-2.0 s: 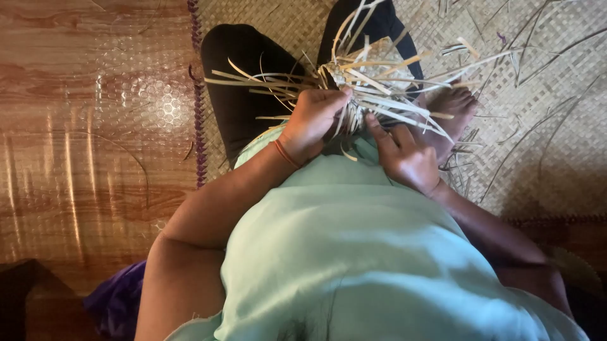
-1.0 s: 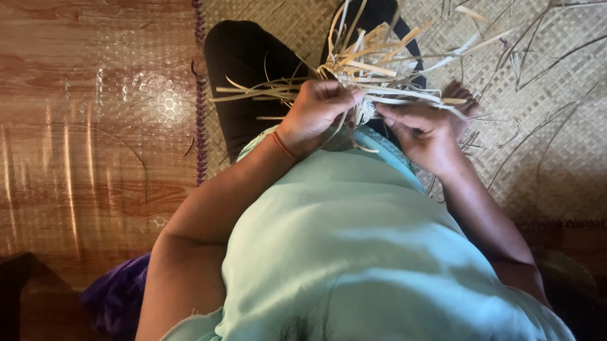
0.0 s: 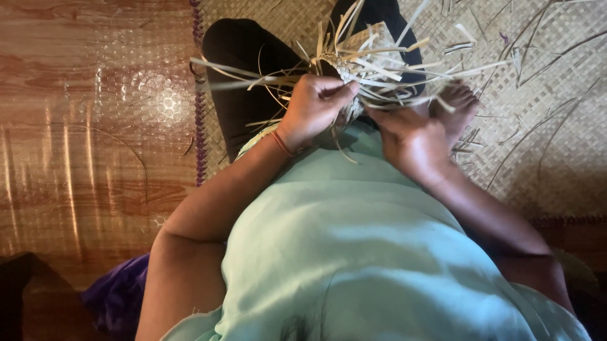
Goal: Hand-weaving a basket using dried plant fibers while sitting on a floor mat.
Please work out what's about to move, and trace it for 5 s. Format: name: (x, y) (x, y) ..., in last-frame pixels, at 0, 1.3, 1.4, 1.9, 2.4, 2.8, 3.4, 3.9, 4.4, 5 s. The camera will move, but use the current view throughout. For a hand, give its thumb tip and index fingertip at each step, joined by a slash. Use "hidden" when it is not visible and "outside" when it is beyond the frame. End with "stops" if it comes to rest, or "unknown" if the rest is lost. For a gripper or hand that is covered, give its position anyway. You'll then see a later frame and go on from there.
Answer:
partly woven straw basket: (361, 70) (366, 80) (367, 77) (372, 77) (371, 76) (371, 78) (367, 80) (370, 78) (368, 81) (366, 82)
thin metal weaving needle: hidden hidden hidden hidden (367, 96) (368, 100) (370, 109) (370, 112) stops
left hand: (353, 86)/(335, 116) (359, 101)/(354, 115) (358, 97)/(358, 109) (361, 98)/(363, 97) (357, 135)/(366, 139) (353, 106)/(358, 101) (356, 105)/(354, 82) (362, 93)/(376, 84) (351, 106)/(347, 97) (364, 104)/(351, 116)
right hand: (383, 117)/(371, 118) (381, 118)/(378, 117) (384, 114)/(380, 113) (388, 105)/(384, 99) (385, 107)/(385, 102) (374, 110)/(378, 105) (378, 118)/(380, 114) stops

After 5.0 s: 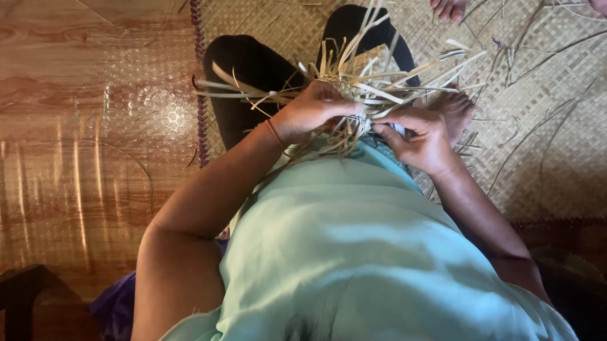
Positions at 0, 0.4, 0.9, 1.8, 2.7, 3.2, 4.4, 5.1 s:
partly woven straw basket: (362, 89) (355, 87) (350, 76) (351, 71) (344, 65) (342, 63) (350, 63) (359, 83)
thin metal weaving needle: (364, 119) hidden hidden hidden (383, 107) (395, 113) hidden hidden
left hand: (361, 110)/(349, 122) (357, 115)/(340, 129) (355, 105)/(335, 122) (356, 100)/(345, 113) (346, 92)/(338, 105) (336, 82)/(329, 102) (335, 70)/(337, 83) (353, 96)/(336, 122)
right hand: (374, 126)/(376, 122) (379, 130)/(374, 125) (392, 122)/(361, 112) (379, 129)/(370, 122) (402, 120)/(392, 118) (413, 130)/(404, 120) (453, 150)/(451, 137) (388, 132)/(371, 125)

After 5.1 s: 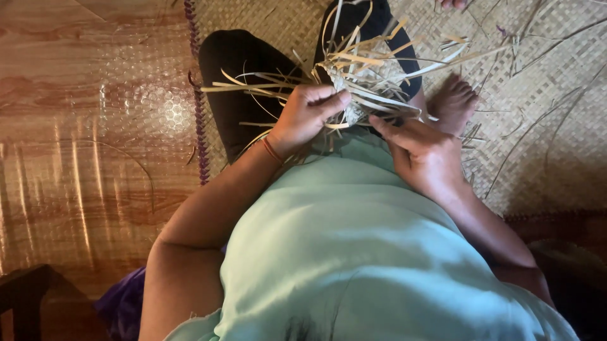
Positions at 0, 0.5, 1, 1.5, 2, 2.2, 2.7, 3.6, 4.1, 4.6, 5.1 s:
partly woven straw basket: (359, 79) (361, 80) (360, 78) (351, 76) (354, 76) (354, 76) (355, 76) (348, 74) (357, 83) stops
right hand: (390, 129)/(372, 122) (393, 127)/(373, 122) (397, 130)/(376, 122) (407, 132)/(382, 121) (399, 130)/(376, 123) (398, 128)/(375, 121) (397, 127)/(374, 120) (385, 125)/(365, 122) (386, 121)/(374, 123) (384, 126)/(368, 122) (375, 123)/(363, 113)

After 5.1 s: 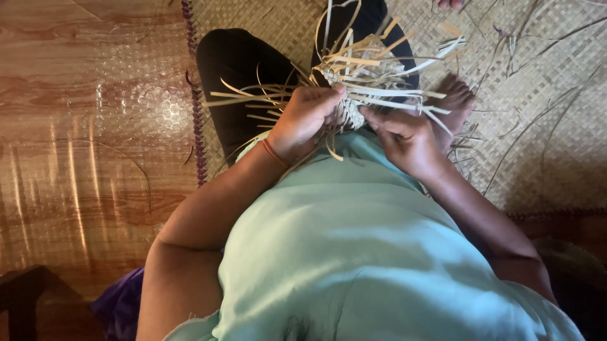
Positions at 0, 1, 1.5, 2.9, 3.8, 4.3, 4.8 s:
partly woven straw basket: (357, 81) (353, 78) (348, 82) (357, 82) (370, 78) stops
left hand: (347, 88)/(340, 114) (345, 106)/(337, 124) (340, 126)/(336, 134) (349, 84)/(347, 108) (355, 129)/(361, 120) (360, 109)/(370, 106) (353, 107)/(359, 98)
right hand: (372, 121)/(360, 111) (379, 117)/(367, 117) (376, 129)/(363, 124) (369, 107)/(365, 109) (393, 105)/(387, 104) (387, 108)/(382, 106) (385, 110)/(382, 106)

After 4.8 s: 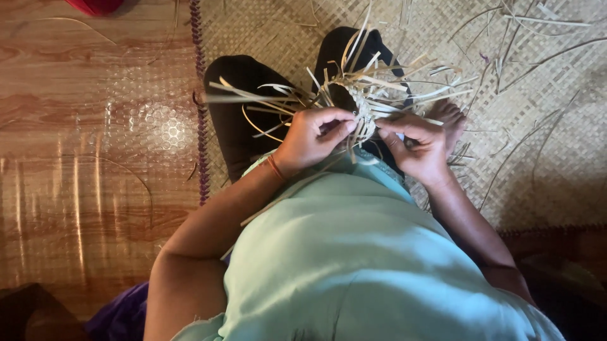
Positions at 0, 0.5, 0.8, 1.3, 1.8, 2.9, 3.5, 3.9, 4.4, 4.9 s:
partly woven straw basket: (364, 101) (364, 100) (364, 100) (361, 103) (361, 103) (359, 106) (358, 109) (358, 102) (357, 95) (355, 92)
left hand: (352, 125)/(357, 117) (341, 124)/(347, 115) (337, 128)/(347, 116) (336, 131)/(347, 117) (338, 132)/(348, 118) (356, 129)/(350, 117) (354, 134)/(340, 142) (358, 132)/(343, 135) (358, 124)/(347, 129) (350, 122)/(341, 128)
right hand: (381, 128)/(378, 124) (378, 130)/(376, 124) (378, 130)/(377, 125) (376, 135)/(375, 129) (377, 136)/(376, 130) (371, 138)/(368, 134) (370, 142)/(368, 137) (381, 137)/(366, 135) (382, 137)/(355, 127) (379, 146)/(374, 145)

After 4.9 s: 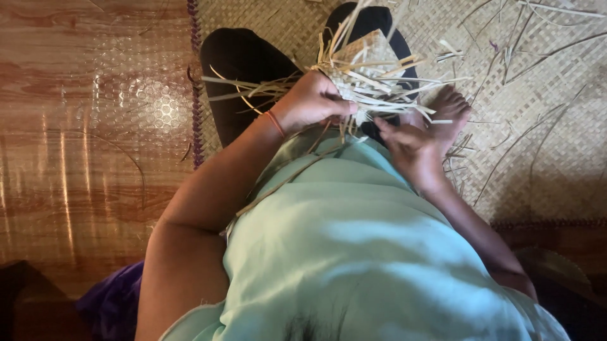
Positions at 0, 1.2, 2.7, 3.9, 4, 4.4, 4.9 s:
partly woven straw basket: (360, 77) (345, 64) (372, 88) (362, 80) (355, 76) (359, 83) (360, 82)
left hand: (354, 108)/(344, 115) (346, 96)/(334, 112) (355, 105)/(336, 131) (355, 110)/(337, 131) (361, 113)/(340, 131) (350, 103)/(336, 129) (351, 102)/(336, 129)
right hand: (383, 135)/(378, 134) (418, 137)/(411, 129) (413, 147)/(388, 138) (403, 147)/(378, 131) (400, 146)/(377, 130) (409, 144)/(388, 138) (401, 141)/(381, 134)

